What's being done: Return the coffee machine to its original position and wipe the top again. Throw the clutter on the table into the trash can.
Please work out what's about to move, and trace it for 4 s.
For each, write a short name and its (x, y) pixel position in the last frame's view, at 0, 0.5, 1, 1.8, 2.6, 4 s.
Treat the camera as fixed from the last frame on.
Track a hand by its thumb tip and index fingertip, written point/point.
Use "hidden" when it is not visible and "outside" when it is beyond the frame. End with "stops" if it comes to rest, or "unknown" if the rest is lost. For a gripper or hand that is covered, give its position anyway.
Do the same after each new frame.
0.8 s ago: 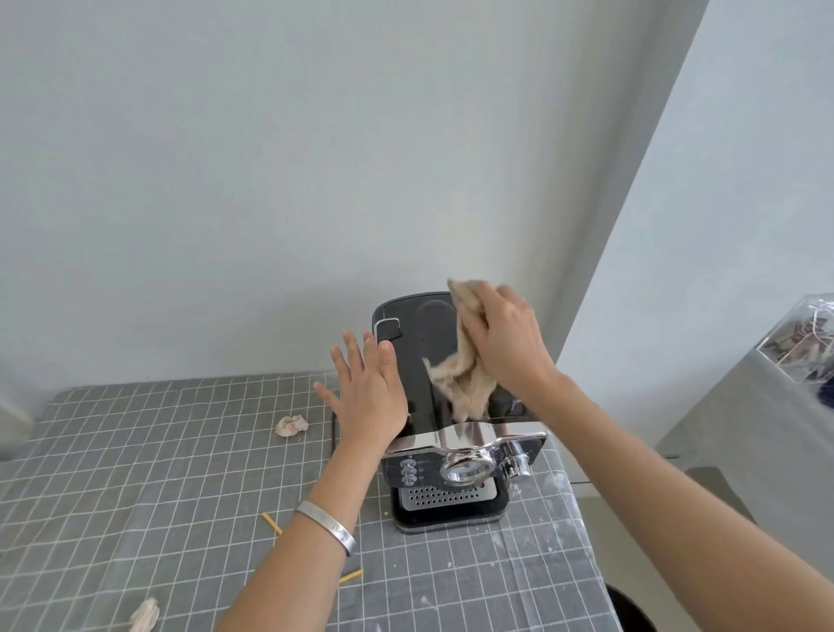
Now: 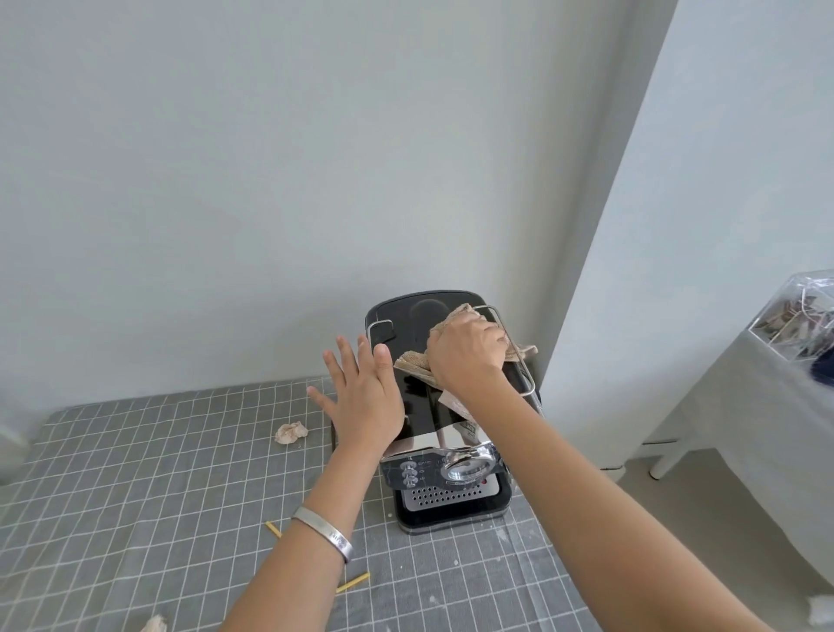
beige cloth: (450, 352) (455, 431) (540, 599) (534, 616) stops
crumpled tissue: (154, 624) (154, 624) (154, 624) outside hidden outside
crumpled tissue: (291, 433) (291, 433) (291, 433) (291, 433) (291, 433) (696, 628)
yellow bent straw: (278, 534) (278, 534) (278, 534) (278, 534) (278, 534) (833, 626)
dark brown bent straw: hidden hidden hidden (317, 453) (308, 474) outside
left hand: (381, 349)/(359, 332) (376, 349)/(360, 334) (364, 350)/(357, 338) outside/(146, 618) (290, 441)/(286, 418) (696, 622)/(692, 611)
right hand: (446, 331)/(484, 318) (465, 445)/(443, 415) (544, 584)/(513, 544) (339, 539)/(338, 540) (341, 500)/(339, 503) (754, 630)/(746, 627)

